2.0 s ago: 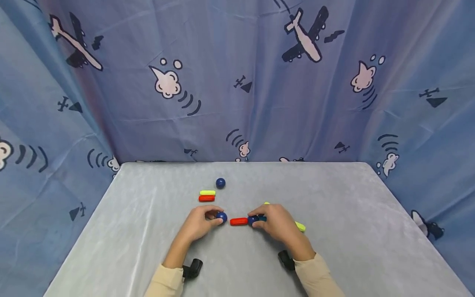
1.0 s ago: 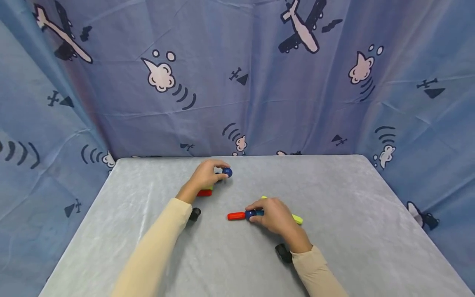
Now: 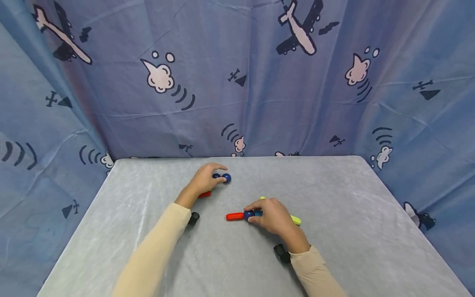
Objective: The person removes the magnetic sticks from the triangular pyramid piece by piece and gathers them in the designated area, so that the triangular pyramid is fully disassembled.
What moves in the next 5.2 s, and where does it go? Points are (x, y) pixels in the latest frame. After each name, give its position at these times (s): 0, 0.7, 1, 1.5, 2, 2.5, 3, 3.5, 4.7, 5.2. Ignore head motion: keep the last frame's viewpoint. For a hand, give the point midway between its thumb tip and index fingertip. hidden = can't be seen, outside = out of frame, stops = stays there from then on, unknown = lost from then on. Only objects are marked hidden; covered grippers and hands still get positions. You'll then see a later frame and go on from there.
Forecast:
red magnetic stick: (235, 216) (229, 221) (229, 221) (230, 222) (230, 223) (230, 223) (230, 225) (228, 225) (202, 201) (202, 199)
left hand: (235, 174) (238, 221) (235, 222) (234, 222) (236, 224) (235, 223) (236, 223) (233, 225) (207, 202) (206, 198)

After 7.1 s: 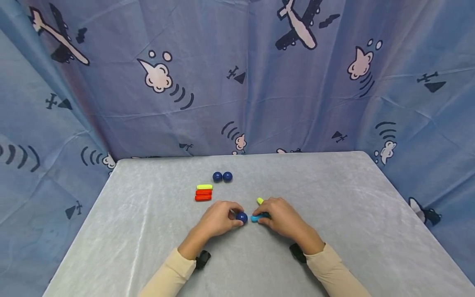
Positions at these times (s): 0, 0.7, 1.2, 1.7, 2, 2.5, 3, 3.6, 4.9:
dark blue magnetic ball: (242, 218) (220, 214) (215, 211) (229, 187) (237, 177) stops
light blue magnetic stick: (260, 218) (260, 216) (260, 217) (261, 217) (260, 217) (261, 218) (260, 218) (257, 218) (240, 226)
neon yellow magnetic stick: (261, 202) (265, 203) (264, 204) (264, 204) (264, 204) (264, 204) (264, 204) (262, 204) (244, 212)
lime green magnetic ball: hidden (274, 214) (274, 215) (275, 216) (274, 215) (275, 216) (274, 216) (272, 217) (254, 223)
left hand: (251, 218) (230, 214) (225, 211) (239, 187) (246, 178) (246, 177) (247, 178) (242, 190) (249, 226)
right hand: (263, 219) (277, 216) (277, 217) (277, 217) (277, 217) (277, 217) (277, 217) (274, 218) (258, 225)

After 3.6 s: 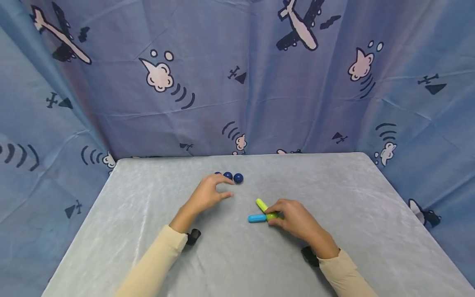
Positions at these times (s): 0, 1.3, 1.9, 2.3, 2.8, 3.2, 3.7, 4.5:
light blue magnetic stick: (258, 219) (240, 226) (239, 228) (239, 228) (232, 226) (230, 225) (228, 212) (245, 180)
neon yellow magnetic stick: (262, 205) (244, 212) stops
lime green magnetic ball: (272, 217) (254, 224) stops
left hand: (242, 190) (249, 227) (249, 228) (248, 228) (239, 226) (233, 226) (233, 212) (249, 181)
right hand: (274, 218) (258, 226) stops

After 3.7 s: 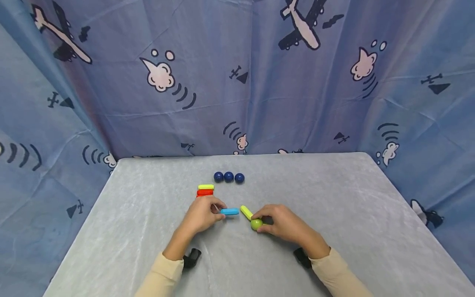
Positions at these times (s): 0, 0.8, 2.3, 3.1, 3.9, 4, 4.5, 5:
light blue magnetic stick: (229, 212) (246, 180) (203, 203) stops
neon yellow magnetic stick: (246, 213) (245, 214) (245, 213) (246, 213) (244, 215) (243, 217) (243, 219) (242, 223)
neon yellow magnetic stick: hidden (273, 231) (268, 226) (268, 225) (268, 224) stops
left hand: (234, 213) (251, 182) (209, 203) (207, 202) (197, 205) (204, 206) (244, 215) (249, 222)

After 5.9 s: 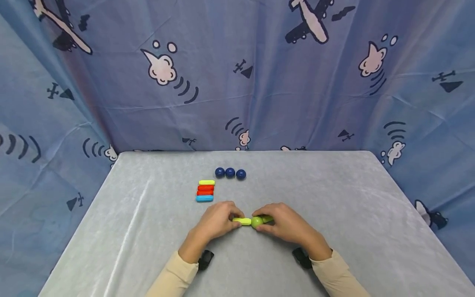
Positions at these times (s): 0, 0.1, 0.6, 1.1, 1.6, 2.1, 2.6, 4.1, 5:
neon yellow magnetic stick: (242, 221) (242, 222) (242, 222) (241, 222) (228, 215) (203, 205) stops
neon yellow magnetic stick: (267, 219) (268, 219) (268, 220) (269, 219) (268, 219) (268, 219) (268, 219) (250, 209) (244, 218)
left hand: (251, 221) (251, 221) (249, 223) (247, 223) (235, 216) (210, 206) (211, 206) (208, 204) (208, 203)

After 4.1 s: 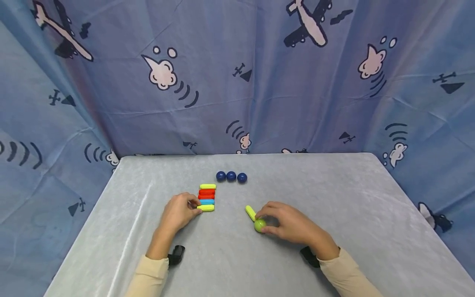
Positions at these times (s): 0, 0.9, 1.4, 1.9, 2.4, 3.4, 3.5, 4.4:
neon yellow magnetic stick: (251, 213) (245, 222) (241, 223) (238, 227) (238, 226) (234, 226) (231, 225) (206, 216)
left hand: (209, 208) (209, 207) (236, 216) (249, 225) (249, 226) (243, 226) (239, 225) (213, 218)

